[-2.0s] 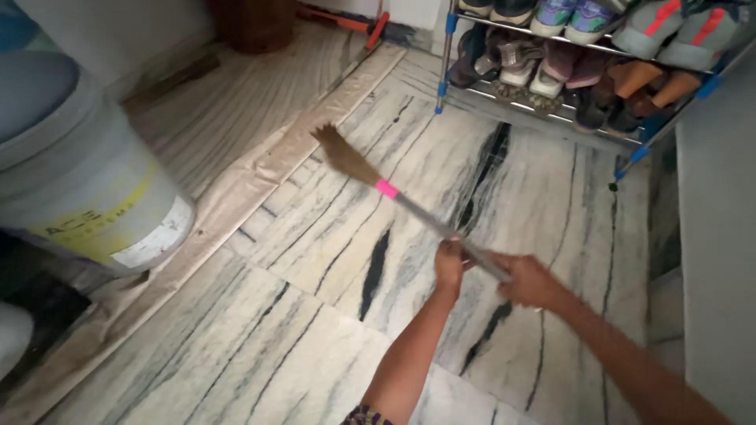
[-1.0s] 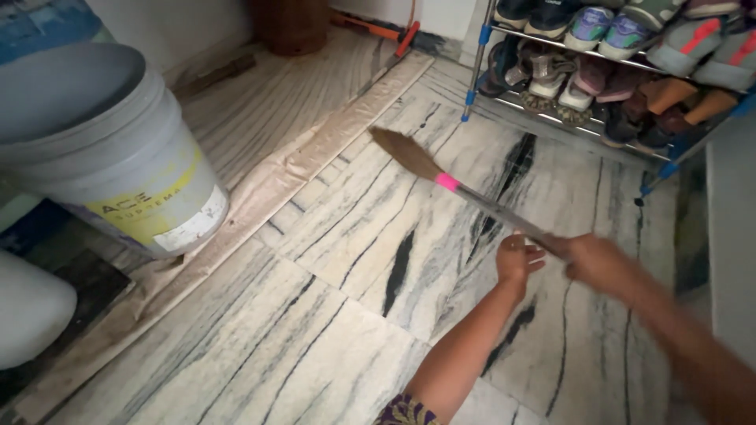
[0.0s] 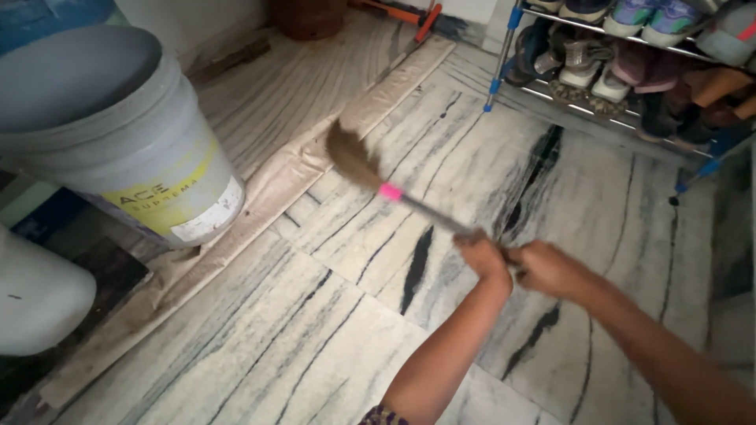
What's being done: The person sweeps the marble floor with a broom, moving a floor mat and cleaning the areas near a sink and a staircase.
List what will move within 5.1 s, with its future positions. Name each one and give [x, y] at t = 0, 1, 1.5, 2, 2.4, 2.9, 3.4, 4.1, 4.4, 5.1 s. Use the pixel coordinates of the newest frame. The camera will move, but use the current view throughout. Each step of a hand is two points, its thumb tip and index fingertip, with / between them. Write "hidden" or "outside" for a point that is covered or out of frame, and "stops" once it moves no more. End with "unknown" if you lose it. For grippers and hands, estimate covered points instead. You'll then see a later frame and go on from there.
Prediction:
grass broom with metal handle and pink collar: [396, 195] [423, 166] [429, 162] [450, 129] [441, 85] [458, 38] [419, 100] [420, 116] [403, 81] [375, 83]
left hand: [480, 230]/[458, 228] [543, 229]/[522, 213] [521, 218]/[514, 208] [472, 215]/[468, 202] [443, 190]/[440, 183] [465, 142]/[464, 133] [444, 170]/[441, 171] [512, 147]/[514, 150] [490, 141]/[478, 132] [455, 154]/[437, 145]
right hand: [523, 277]/[502, 256] [593, 265]/[569, 223] [559, 247]/[545, 212] [484, 188]/[488, 179] [457, 153]/[457, 142] [474, 107]/[475, 96] [460, 179]/[457, 157] [569, 191]/[541, 158] [514, 166]/[499, 135] [463, 159]/[454, 140]

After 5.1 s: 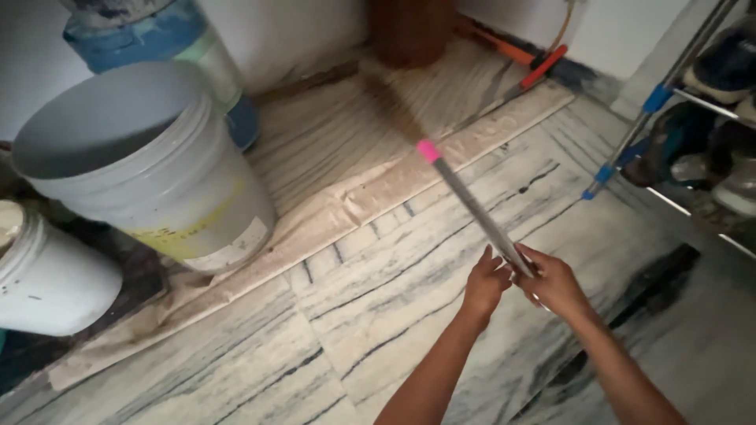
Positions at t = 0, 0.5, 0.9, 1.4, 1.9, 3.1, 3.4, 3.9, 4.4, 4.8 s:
grass broom with metal handle and pink collar: [432, 156] [445, 154] [496, 134] [511, 86] [508, 66] [364, 154] [371, 136] [364, 97] [350, 169] [342, 185]
left hand: [507, 271]/[491, 247] [531, 244]/[523, 242] [546, 214]/[526, 224] [545, 159]/[547, 160] [512, 159]/[508, 156] [426, 231]/[420, 235] [444, 215]/[422, 218] [417, 195]/[405, 197] [420, 218]/[417, 227] [403, 245]/[393, 251]
right hand: [518, 279]/[515, 249] [543, 264]/[541, 233] [556, 237]/[556, 215] [553, 173]/[556, 159] [534, 146]/[544, 131] [445, 241]/[432, 217] [449, 218]/[436, 196] [410, 162]/[404, 147] [448, 238]/[435, 214] [425, 283]/[418, 252]

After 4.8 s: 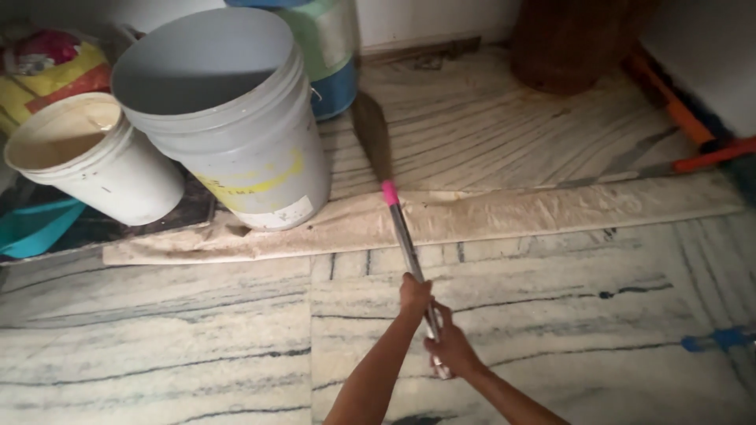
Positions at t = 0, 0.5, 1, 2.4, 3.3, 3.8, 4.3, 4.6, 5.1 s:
grass broom with metal handle and pink collar: [391, 198] [365, 222] stops
large grey paint bucket with yellow label: [234, 122] [234, 122] [234, 122] [224, 127] [272, 106] [438, 79] [465, 92] [413, 160] [413, 160]
left hand: [428, 282]/[416, 281] [360, 315]/[349, 304] [339, 246]/[325, 235] [222, 169]/[256, 173] [278, 158]/[290, 169] [412, 132]/[423, 136] [436, 163]/[442, 148] [390, 216]/[376, 213] [372, 253]/[359, 248]
right hand: [426, 339]/[436, 302] [351, 379]/[372, 336] [384, 302]/[380, 288] [277, 120]/[304, 137] [335, 115]/[334, 112] [476, 87]/[475, 82] [493, 93]/[496, 97] [471, 119]/[481, 116] [383, 236]/[386, 224]

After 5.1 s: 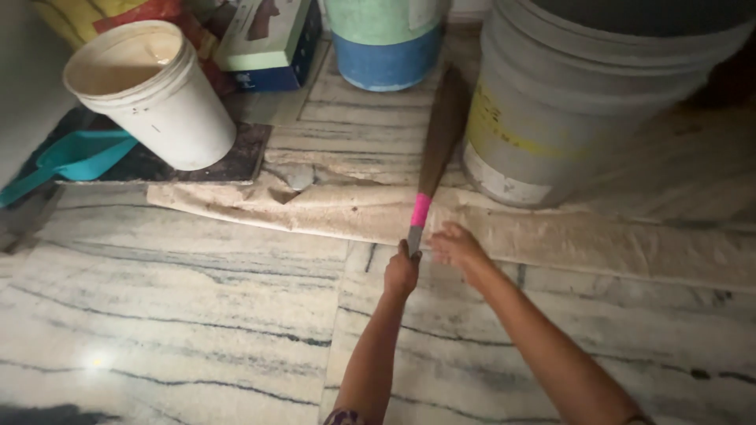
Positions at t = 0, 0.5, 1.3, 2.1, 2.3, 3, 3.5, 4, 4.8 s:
grass broom with metal handle and pink collar: [418, 217] [339, 235] [245, 351] [155, 406] [174, 395] [107, 376] [86, 353] [78, 362] [200, 405]
left hand: [419, 253]/[405, 243] [336, 268]/[340, 263] [258, 377]/[268, 378] outside outside [62, 405]/[50, 405] [47, 396]/[51, 350] [101, 413]/[72, 392] outside/[197, 423]
right hand: [436, 237]/[441, 224] [336, 256]/[332, 272] [253, 369]/[264, 374] [249, 415]/[274, 383] [251, 412]/[272, 380] [251, 368]/[270, 337] [258, 348]/[277, 316] [245, 376]/[258, 346] [274, 371]/[280, 345]

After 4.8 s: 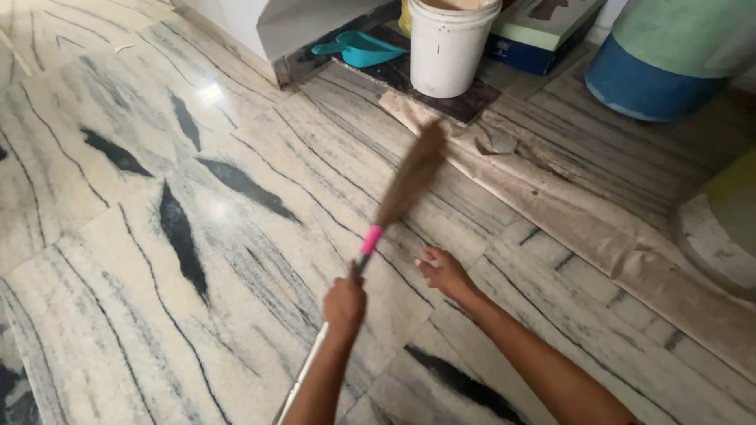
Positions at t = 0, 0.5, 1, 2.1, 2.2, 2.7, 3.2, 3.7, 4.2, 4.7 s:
grass broom with metal handle and pink collar: [370, 246] [351, 250] [360, 285] [313, 229] [327, 196] [329, 179] [312, 171] [325, 166] [318, 169] [335, 130]
left hand: [358, 279]/[353, 258] [341, 282]/[333, 262] [344, 321]/[340, 299] [309, 260]/[300, 246] [328, 224]/[328, 220] [325, 229]/[323, 223] [308, 223]/[309, 217] [319, 216]/[319, 212] [317, 224]/[324, 222] [332, 209]/[330, 200]
right hand: [419, 263]/[425, 251] [405, 266]/[408, 260] [406, 281]/[405, 283] [391, 271]/[391, 277] [342, 283]/[339, 290] [343, 270]/[359, 242] [311, 271]/[335, 245] [309, 264]/[335, 240] [278, 265]/[314, 234] [345, 210]/[351, 204]

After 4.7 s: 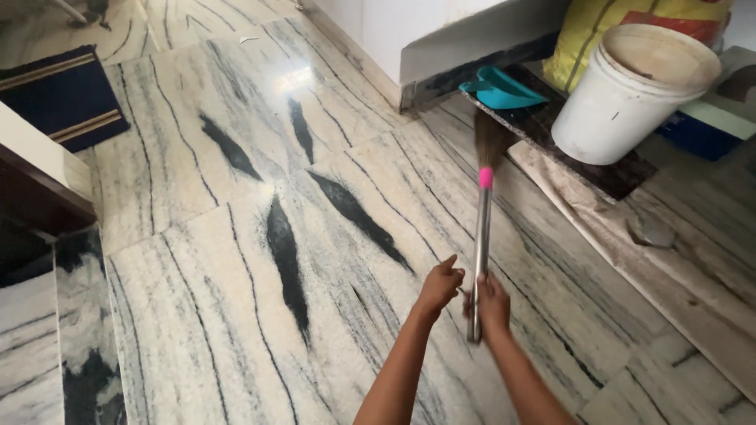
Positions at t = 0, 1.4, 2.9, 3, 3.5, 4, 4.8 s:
grass broom with metal handle and pink collar: [486, 184] [482, 190] [307, 226] [253, 263] [227, 287] [212, 257] outside
left hand: [463, 271]/[455, 256] [418, 282]/[409, 269] [370, 292]/[347, 289] [332, 313]/[308, 314] [316, 338]/[299, 331] [325, 307]/[335, 303] outside
right hand: [480, 277]/[481, 268] [495, 284]/[503, 270] [395, 372]/[396, 336] [373, 387]/[365, 354] [340, 365]/[334, 338] [354, 324]/[342, 297] outside

